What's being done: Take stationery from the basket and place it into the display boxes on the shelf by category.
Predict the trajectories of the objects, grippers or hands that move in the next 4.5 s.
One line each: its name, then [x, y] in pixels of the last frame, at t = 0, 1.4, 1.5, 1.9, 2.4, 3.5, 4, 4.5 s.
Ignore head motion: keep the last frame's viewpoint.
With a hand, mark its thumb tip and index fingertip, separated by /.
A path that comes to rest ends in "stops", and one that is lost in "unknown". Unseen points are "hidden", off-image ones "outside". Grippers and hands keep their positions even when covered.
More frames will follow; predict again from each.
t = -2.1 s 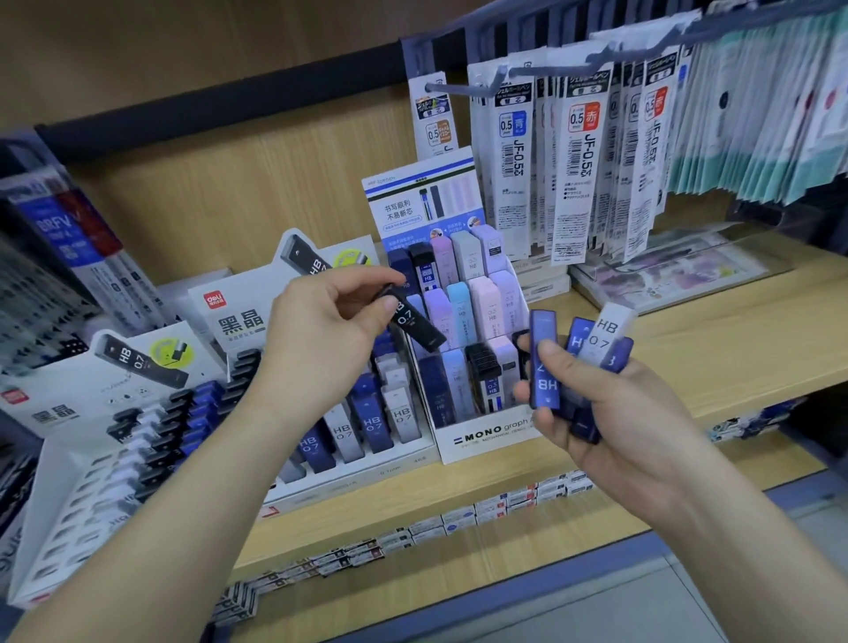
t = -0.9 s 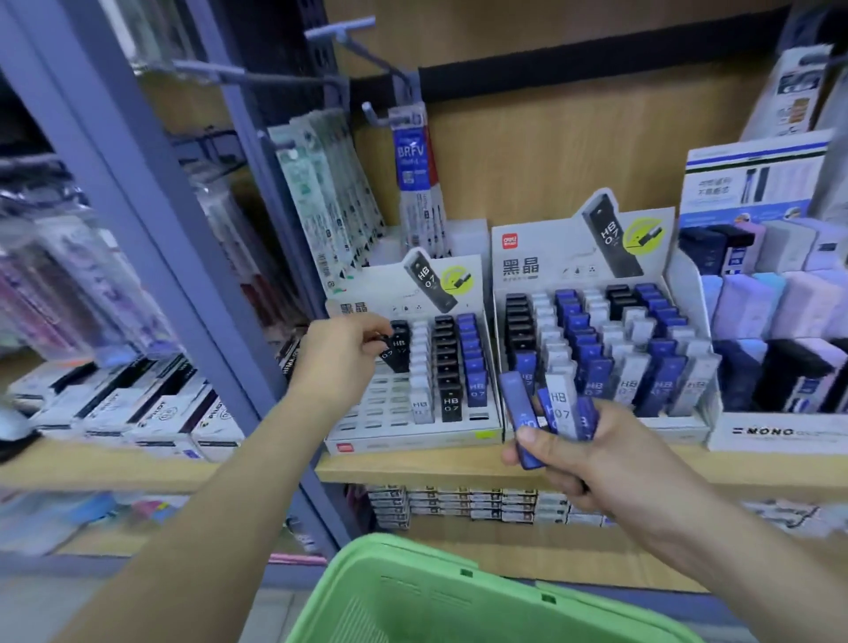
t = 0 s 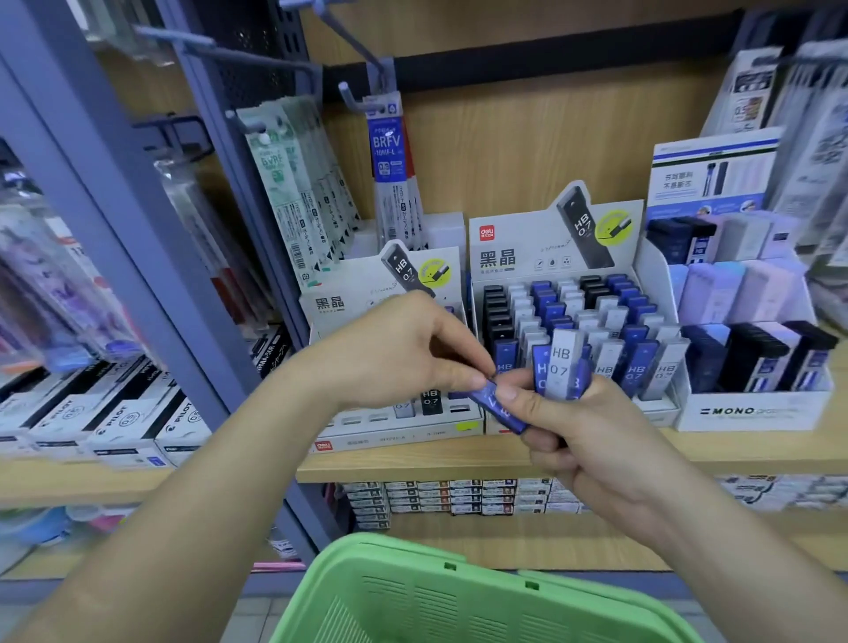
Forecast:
blue pencil lead case: [500, 406] [461, 392] stops
translucent white pencil lead case: [562, 363] [566, 380] [557, 385] [517, 351] [359, 343] hidden hidden hidden
blue pencil lead case: [542, 369] [545, 375] [537, 383] [545, 422] [516, 388] [488, 393] [495, 382] [354, 335]
blue pencil lead case: [580, 373] [592, 392] [582, 386] [576, 431] [563, 417] [543, 424] [548, 412] [517, 446]
left hand: [484, 382]/[496, 373] [462, 376]/[468, 364] [468, 358]/[477, 346] [494, 317]/[503, 312] [348, 310]/[356, 314] [341, 315]/[353, 308] [490, 352]/[489, 357] [339, 314]/[350, 310]
right hand: [497, 397]/[495, 394] [523, 388]/[505, 383] [514, 401]/[496, 395] [508, 393]/[509, 410] [504, 406]/[506, 398] [483, 415]/[483, 410] [478, 390]/[478, 386] [485, 381]/[453, 383]

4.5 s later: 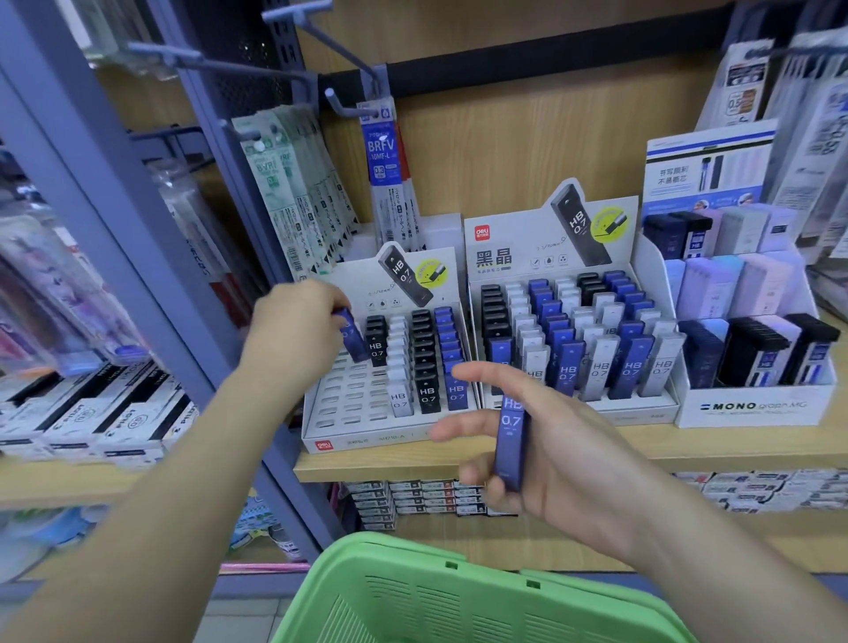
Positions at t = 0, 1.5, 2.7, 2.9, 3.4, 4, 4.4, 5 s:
blue pencil lead case: [352, 335] [335, 338] hidden hidden hidden hidden hidden [331, 337]
blue pencil lead case: [510, 441] [477, 416] [346, 329] [357, 341] [340, 341] [339, 343] stops
left hand: [337, 315]/[348, 311] [303, 335]/[321, 330] [330, 306]/[339, 302] [340, 326]/[351, 323] [301, 343]/[328, 331] [310, 330]/[324, 318] [306, 352]/[322, 355] outside
right hand: [477, 378]/[446, 381] [465, 434]/[442, 414] [471, 428]/[446, 383] [464, 433]/[442, 379] [466, 444]/[442, 391] [467, 451]/[442, 398] [468, 453]/[438, 390] outside

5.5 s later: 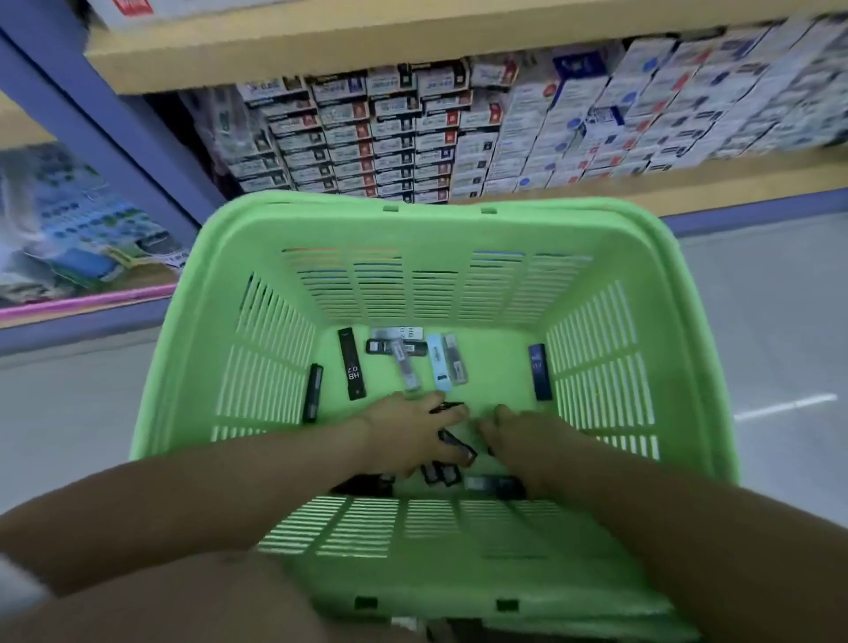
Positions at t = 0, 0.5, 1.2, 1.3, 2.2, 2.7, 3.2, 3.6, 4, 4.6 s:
black pencil lead case: hidden hidden hidden hidden hidden [390, 298] [352, 276] [319, 31] outside outside
long black pencil lead case: hidden hidden hidden hidden hidden [419, 308] [397, 266] outside outside outside
translucent grey pencil lead case: [454, 359] [454, 359] [454, 359] [454, 359] hidden hidden [440, 293] hidden hidden hidden
blue pencil lead case: hidden hidden [457, 398] [464, 405] [457, 351] [438, 311] [408, 212] outside outside outside
black pencil lead case: hidden hidden hidden hidden [483, 419] [454, 393] [449, 342] [480, 117] outside outside
light blue pencil lead case: [439, 362] [420, 355] [418, 354] [418, 354] [418, 354] [418, 354] [418, 354] [418, 354] hidden hidden
left hand: [412, 456]/[470, 448] [413, 409]/[455, 370] [395, 372]/[388, 323] [414, 367]/[390, 326] [402, 344]/[395, 347] [426, 280]/[430, 301] [319, 92]/[345, 158] outside outside outside
right hand: [512, 464]/[482, 421] [494, 453]/[480, 429] [460, 401]/[466, 387] [468, 414]/[477, 406] [453, 378]/[450, 377] [410, 308]/[404, 334] [376, 271]/[378, 256] outside outside outside

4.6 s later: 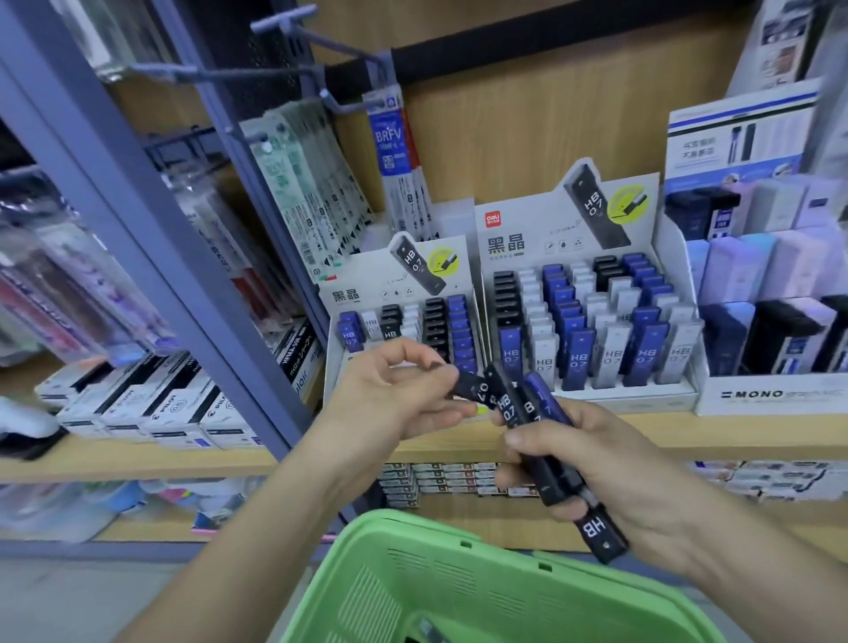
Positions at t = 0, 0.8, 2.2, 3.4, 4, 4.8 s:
black pencil lead case: [466, 386] [359, 318] [390, 331] [390, 331] hidden hidden
black pencil lead case: [510, 411] [518, 395] [496, 429] [386, 354] hidden hidden
long black pencil lead case: [534, 444] [536, 418] [524, 445] [514, 423] [516, 419] [614, 237]
translucent grey pencil lead case: hidden hidden hidden [564, 465] [571, 467] [844, 296]
blue pencil lead case: [547, 404] [551, 390] [534, 412] [533, 399] [549, 391] outside
black pencil lead case: [594, 524] [591, 506] [588, 522] [586, 514] [597, 510] outside
left hand: [454, 372]/[443, 372] [357, 315]/[361, 303] [523, 400]/[508, 367] [374, 339]/[381, 327] [501, 354]/[505, 356] [580, 196]/[611, 175]
right hand: [492, 450]/[488, 432] [504, 401]/[482, 395] [481, 471]/[487, 450] [496, 433]/[496, 421] [504, 391]/[487, 381] [825, 283]/[801, 270]

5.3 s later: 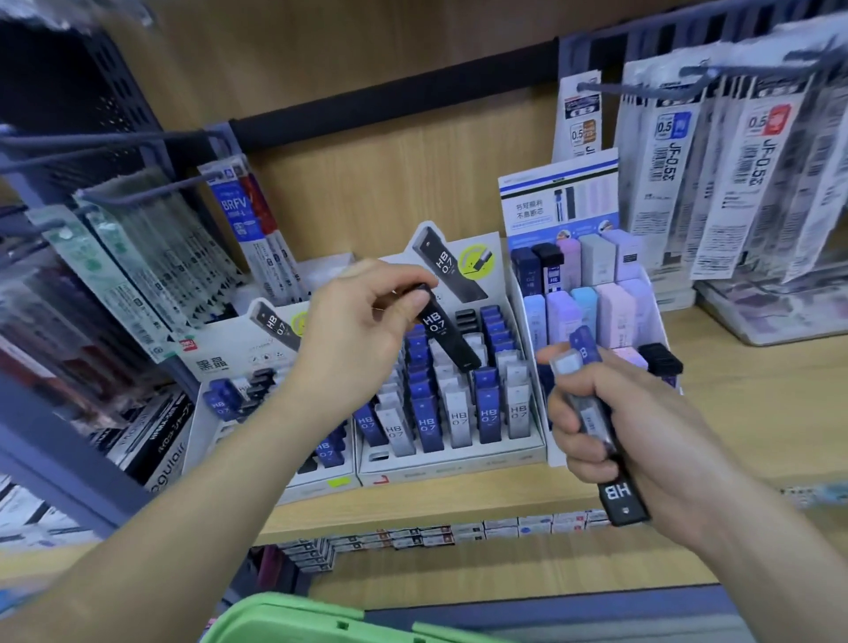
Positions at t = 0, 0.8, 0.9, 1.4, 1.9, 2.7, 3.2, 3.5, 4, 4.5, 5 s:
long black pencil lead case: [445, 331] [472, 366] [474, 368] [475, 370] [473, 377] [473, 370] stops
translucent grey pencil lead case: [583, 395] [527, 391] [535, 391] [537, 392] [539, 393] [506, 401] [423, 393] [236, 395] [230, 444] [223, 399] [237, 400]
blue pencil lead case: [587, 351] [528, 379] [535, 378] [539, 380] [539, 382] [522, 375] [471, 411] [412, 443] [347, 494] [317, 498] [305, 498]
black pencil lead case: [617, 488] hidden hidden hidden hidden [591, 486] [526, 515] [464, 535] [427, 574] [401, 579] [393, 582]
left hand: [420, 292]/[443, 280] [482, 348]/[480, 336] [484, 348]/[483, 336] [487, 350]/[483, 339] [482, 358]/[481, 349] [487, 367]/[497, 355] [409, 347]/[402, 355] [220, 356]/[229, 359] [217, 419]/[226, 414] [186, 403]/[206, 395] [194, 400]/[231, 378]
right hand: [557, 384]/[534, 361] [525, 406]/[478, 363] [533, 404]/[484, 364] [537, 400]/[485, 362] [538, 400]/[484, 366] [502, 390]/[466, 372] [458, 373]/[458, 420] [401, 421]/[375, 422] [350, 470]/[325, 485] [341, 487]/[304, 494] [327, 474]/[292, 489]

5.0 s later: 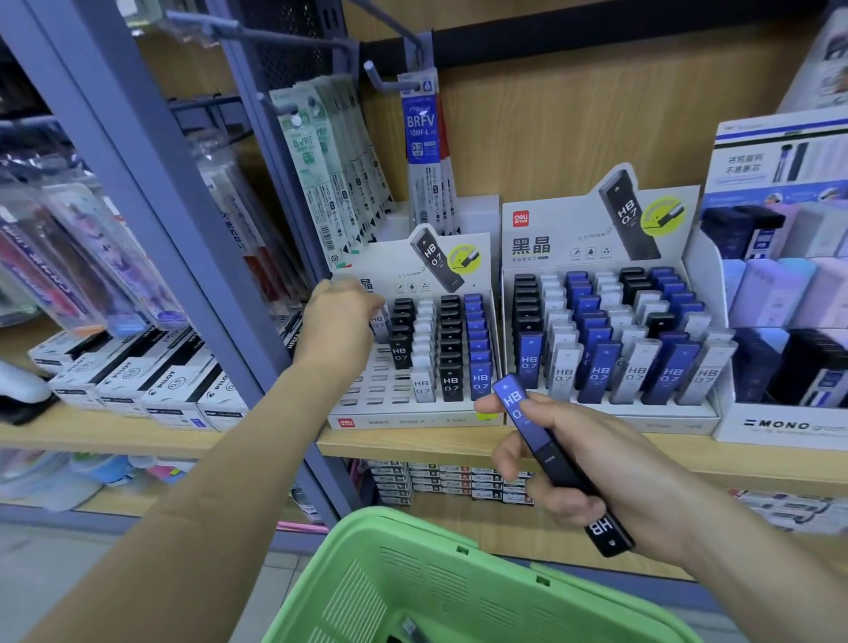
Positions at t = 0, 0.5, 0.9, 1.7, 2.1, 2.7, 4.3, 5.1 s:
blue pencil lead case: [523, 414] [518, 406] [490, 392] [366, 328] [367, 329] [358, 317] [358, 317] hidden
black pencil lead case: [592, 512] [584, 507] [559, 502] [520, 466] [512, 449] [505, 408] hidden hidden
left hand: [343, 316]/[373, 302] [377, 308]/[392, 306] [467, 371]/[472, 359] [310, 324]/[338, 323] [311, 326]/[340, 315] [505, 420]/[519, 379] [387, 379]/[408, 388] outside
right hand: [514, 400]/[476, 408] [514, 391]/[475, 394] [488, 452]/[469, 425] [506, 444]/[475, 406] [507, 422]/[481, 399] [520, 396]/[514, 394] [517, 523]/[480, 465] outside

